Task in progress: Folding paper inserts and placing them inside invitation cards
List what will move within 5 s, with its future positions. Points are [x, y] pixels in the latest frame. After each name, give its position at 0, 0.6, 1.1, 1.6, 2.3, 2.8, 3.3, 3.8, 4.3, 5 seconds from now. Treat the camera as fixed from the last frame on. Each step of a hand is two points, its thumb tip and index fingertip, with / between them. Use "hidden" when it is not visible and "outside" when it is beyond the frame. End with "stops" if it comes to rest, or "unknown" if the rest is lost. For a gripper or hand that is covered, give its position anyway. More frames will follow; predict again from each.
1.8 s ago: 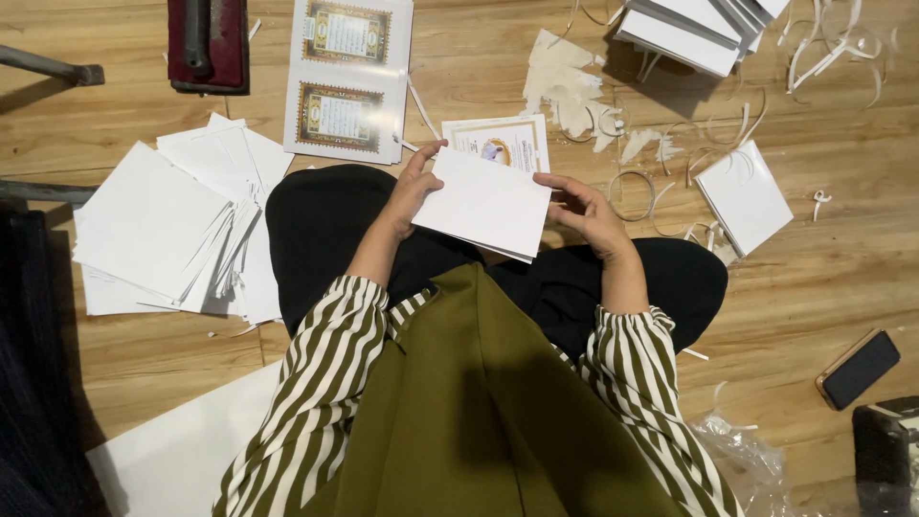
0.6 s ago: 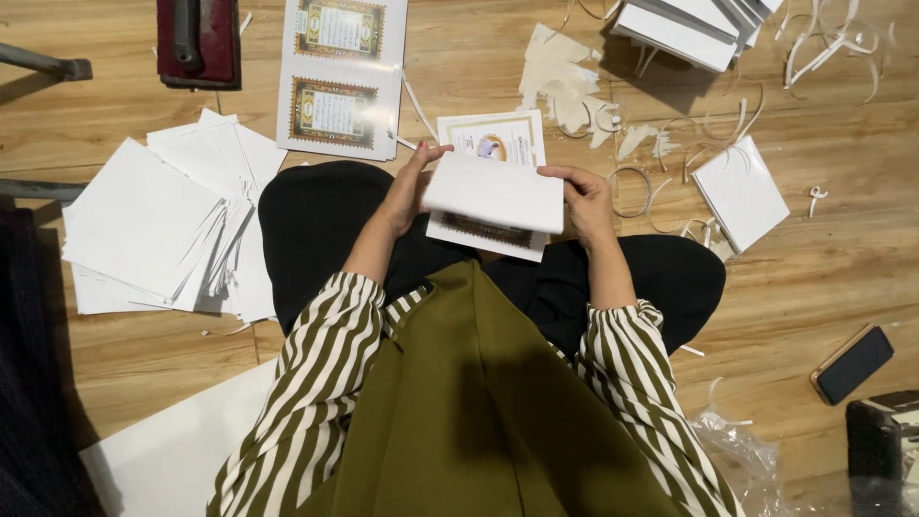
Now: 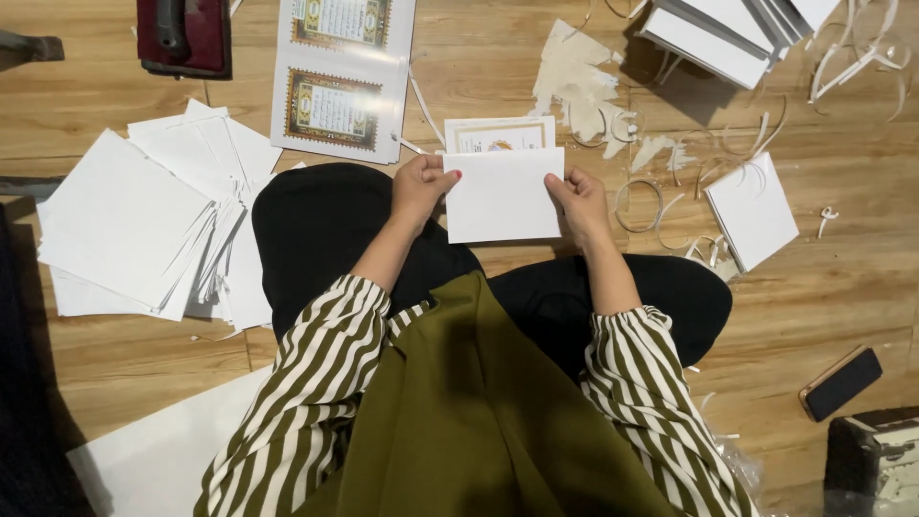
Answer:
folded paper insert with ornate print inside: [503, 195] [504, 174] [504, 172] [505, 175] stops
left hand: [456, 176]/[446, 167] [453, 153]/[448, 159] [450, 149]/[446, 156] [451, 150]/[446, 159] stops
right hand: [551, 178]/[551, 178] [550, 153]/[557, 154] [546, 152]/[553, 155] [549, 156]/[555, 159] stops

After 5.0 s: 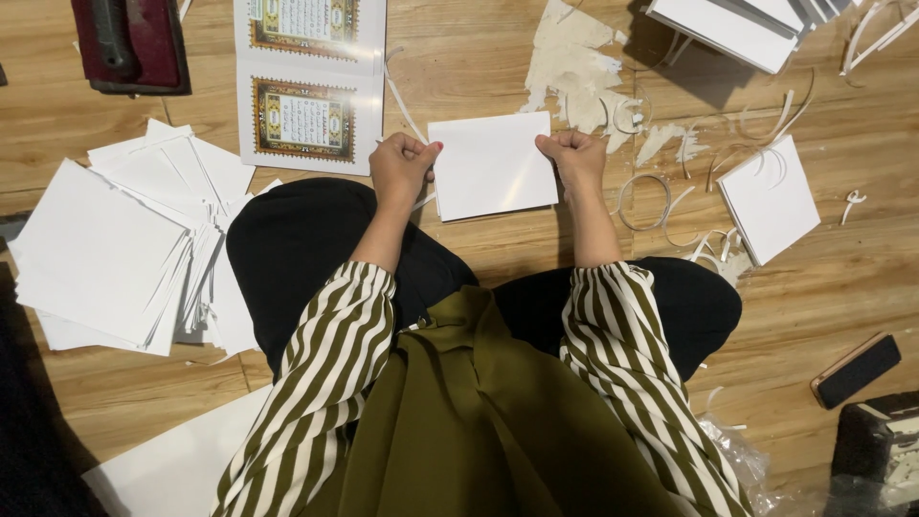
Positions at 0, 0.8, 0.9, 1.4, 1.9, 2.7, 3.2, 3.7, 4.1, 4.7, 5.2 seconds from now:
folded paper insert with ornate print inside: [494, 167] [490, 157] [488, 158] [487, 158] [495, 154] [611, 106] outside outside stops
black smartphone: [856, 371] [856, 371] [856, 371] [856, 371] [856, 371] [856, 371] [856, 371] [856, 371] [856, 371] [804, 355] [792, 358]
left hand: [434, 148]/[425, 154] [487, 165]/[472, 116] [481, 164]/[460, 116] [467, 170]/[432, 115] [450, 170]/[432, 131] [448, 170]/[437, 155] [442, 162]/[427, 137] [453, 175]/[440, 138] [453, 166]/[442, 131] [448, 151]/[438, 122] [444, 146]/[435, 121]
right hand: [543, 141]/[551, 146] [486, 158]/[480, 119] [486, 154]/[488, 113] [490, 149]/[542, 99] [518, 164]/[557, 137] [660, 114]/[692, 109] outside [794, 24]/outside [823, 219]/[885, 231] [775, 342]/[812, 387] [748, 372]/[755, 358]

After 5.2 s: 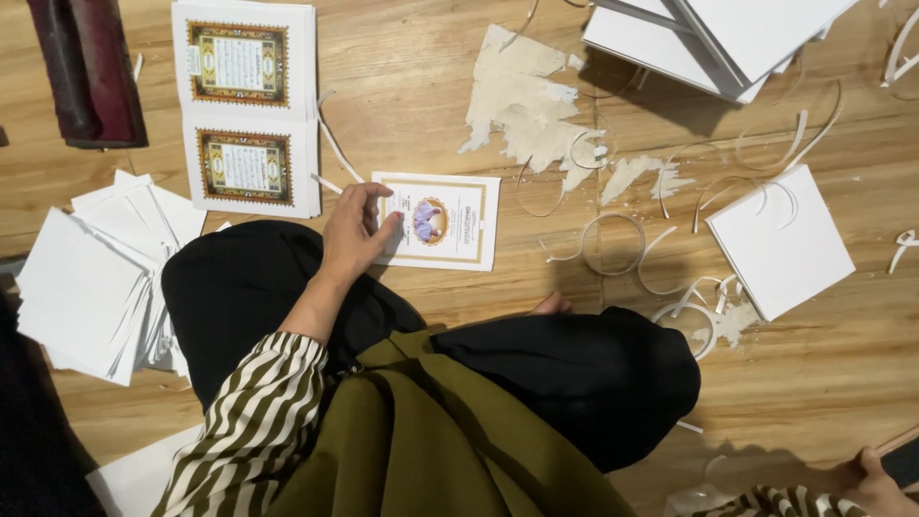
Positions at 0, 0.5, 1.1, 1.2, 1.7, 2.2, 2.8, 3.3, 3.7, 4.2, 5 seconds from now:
folded paper insert with ornate print inside: [246, 112] [246, 112] [246, 112] [246, 112] [246, 112] [246, 112] [265, 117] [227, 148] [449, 215] [418, 218] [417, 214]
gold-bordered invitation card with photo: [434, 221] [434, 221] [434, 221] [434, 221] [429, 223] [411, 260] [355, 293] [239, 340] stops
black smartphone: [900, 462] outside outside stops
left hand: [396, 217]/[387, 193] [402, 224]/[394, 199] [405, 235]/[390, 205] [408, 242]/[394, 209] [398, 227]/[385, 193] [352, 207]/[339, 179] [288, 215]/[284, 170] [257, 203]/[257, 200] [445, 328]/[446, 316] [368, 252]/[369, 240] [363, 238]/[377, 230]
right hand: [843, 462]/[855, 444] [915, 341]/[913, 352] outside [848, 192]/[918, 199] [485, 241]/[520, 198] [495, 241]/[522, 219] [489, 238]/[518, 209] [490, 224]/[521, 200] [516, 226]/[526, 206] [471, 231]/[478, 214] [473, 212]/[481, 194]

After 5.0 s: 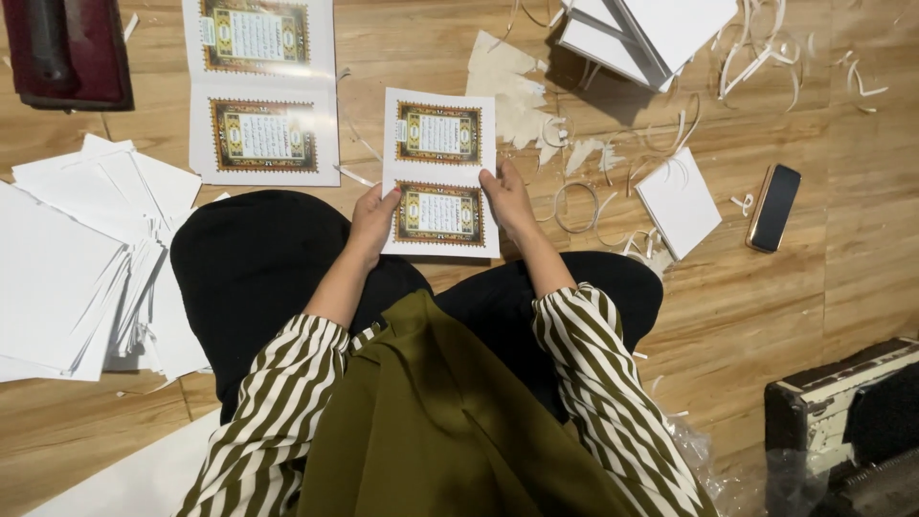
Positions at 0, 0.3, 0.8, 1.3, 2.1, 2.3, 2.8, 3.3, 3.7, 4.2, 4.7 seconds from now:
folded paper insert with ornate print inside: [439, 174] [448, 167] [448, 166] [462, 143] [434, 186] [432, 179] [467, 216] [475, 212] [463, 233] [452, 238] [449, 229]
left hand: [398, 194]/[406, 188] [410, 201]/[410, 189] [410, 196]/[412, 184] [363, 165]/[398, 173] [401, 192]/[397, 187] [401, 189]/[395, 182] [452, 209]/[450, 207] [442, 181]/[452, 174] [432, 185]/[448, 177] [402, 186]/[430, 186] [411, 181]/[424, 188]
right hand: [483, 173]/[484, 161] [475, 176]/[485, 156] [484, 175]/[487, 155] [501, 162]/[503, 147] [499, 191]/[476, 185] [508, 214]/[494, 181] [508, 188]/[501, 170] [513, 184]/[508, 163] [497, 189]/[521, 142] [445, 191]/[444, 175] [449, 177]/[452, 169]

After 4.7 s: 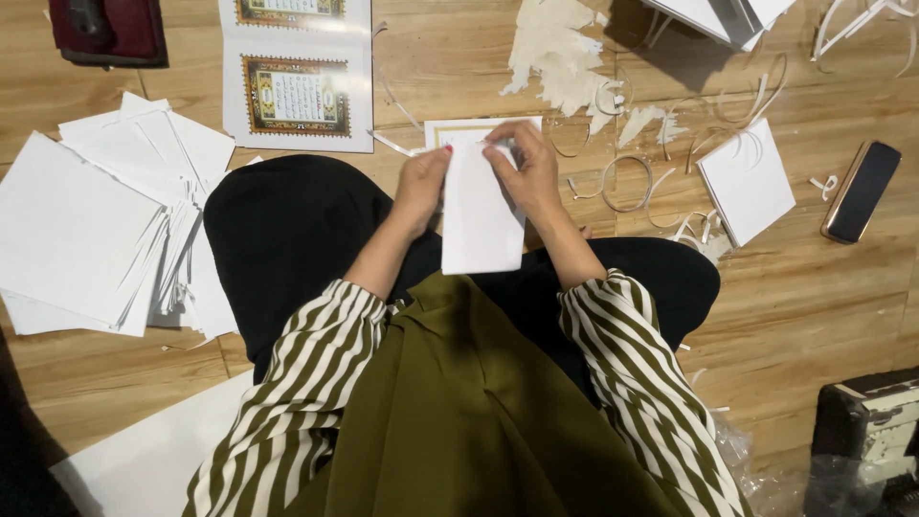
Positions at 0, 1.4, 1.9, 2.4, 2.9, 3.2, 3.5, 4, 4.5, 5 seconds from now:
folded paper insert with ornate print inside: [481, 207] [488, 153] [504, 186] [497, 122] [505, 139] [505, 132] [515, 135] [477, 149] stops
left hand: [445, 152]/[458, 160] [447, 207]/[444, 174] [398, 142]/[426, 143] [446, 155]/[435, 153] [437, 157]/[428, 153] [420, 130]/[395, 125] [429, 150]/[428, 151] [433, 165]/[435, 157] stops
right hand: [486, 151]/[490, 141] [522, 174]/[533, 161] [576, 169]/[575, 183] [545, 173]/[554, 165] [545, 179]/[555, 157] [552, 177]/[563, 179] [573, 167]/[593, 150] [492, 182]/[490, 163] [479, 185]/[495, 142] [465, 170]/[482, 88]

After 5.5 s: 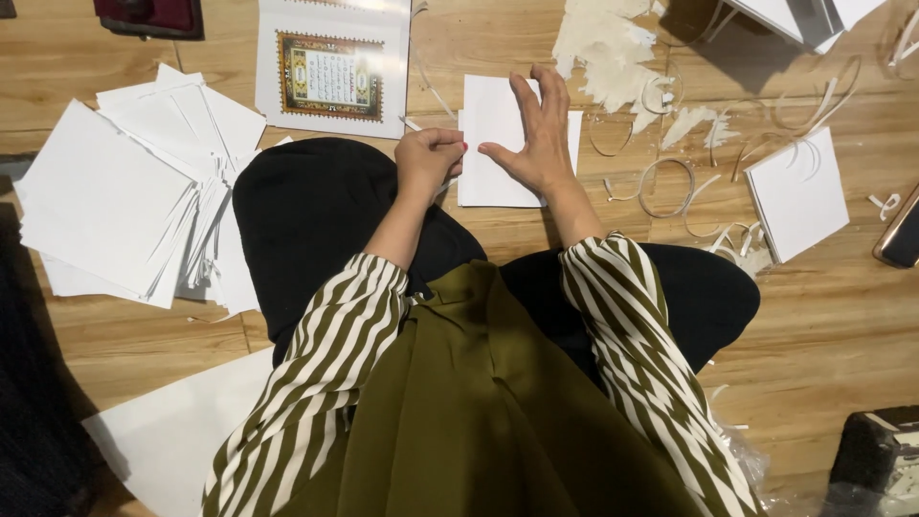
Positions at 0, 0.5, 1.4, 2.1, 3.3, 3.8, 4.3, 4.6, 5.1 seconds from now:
left hand: [462, 148]/[461, 140] [461, 149]/[459, 146] [458, 147]/[458, 139] [459, 148]/[459, 142] [456, 149]/[455, 141] [456, 147]/[454, 139] [456, 147]/[456, 138] [453, 149]/[453, 140] [460, 149]/[445, 114]
right hand: [477, 148]/[510, 75] [477, 144]/[513, 82] [497, 212]/[515, 135] [490, 211]/[514, 134] [483, 216]/[506, 144] [479, 215]/[501, 150] [481, 209]/[499, 150] [487, 197]/[499, 153] [495, 191]/[500, 150]

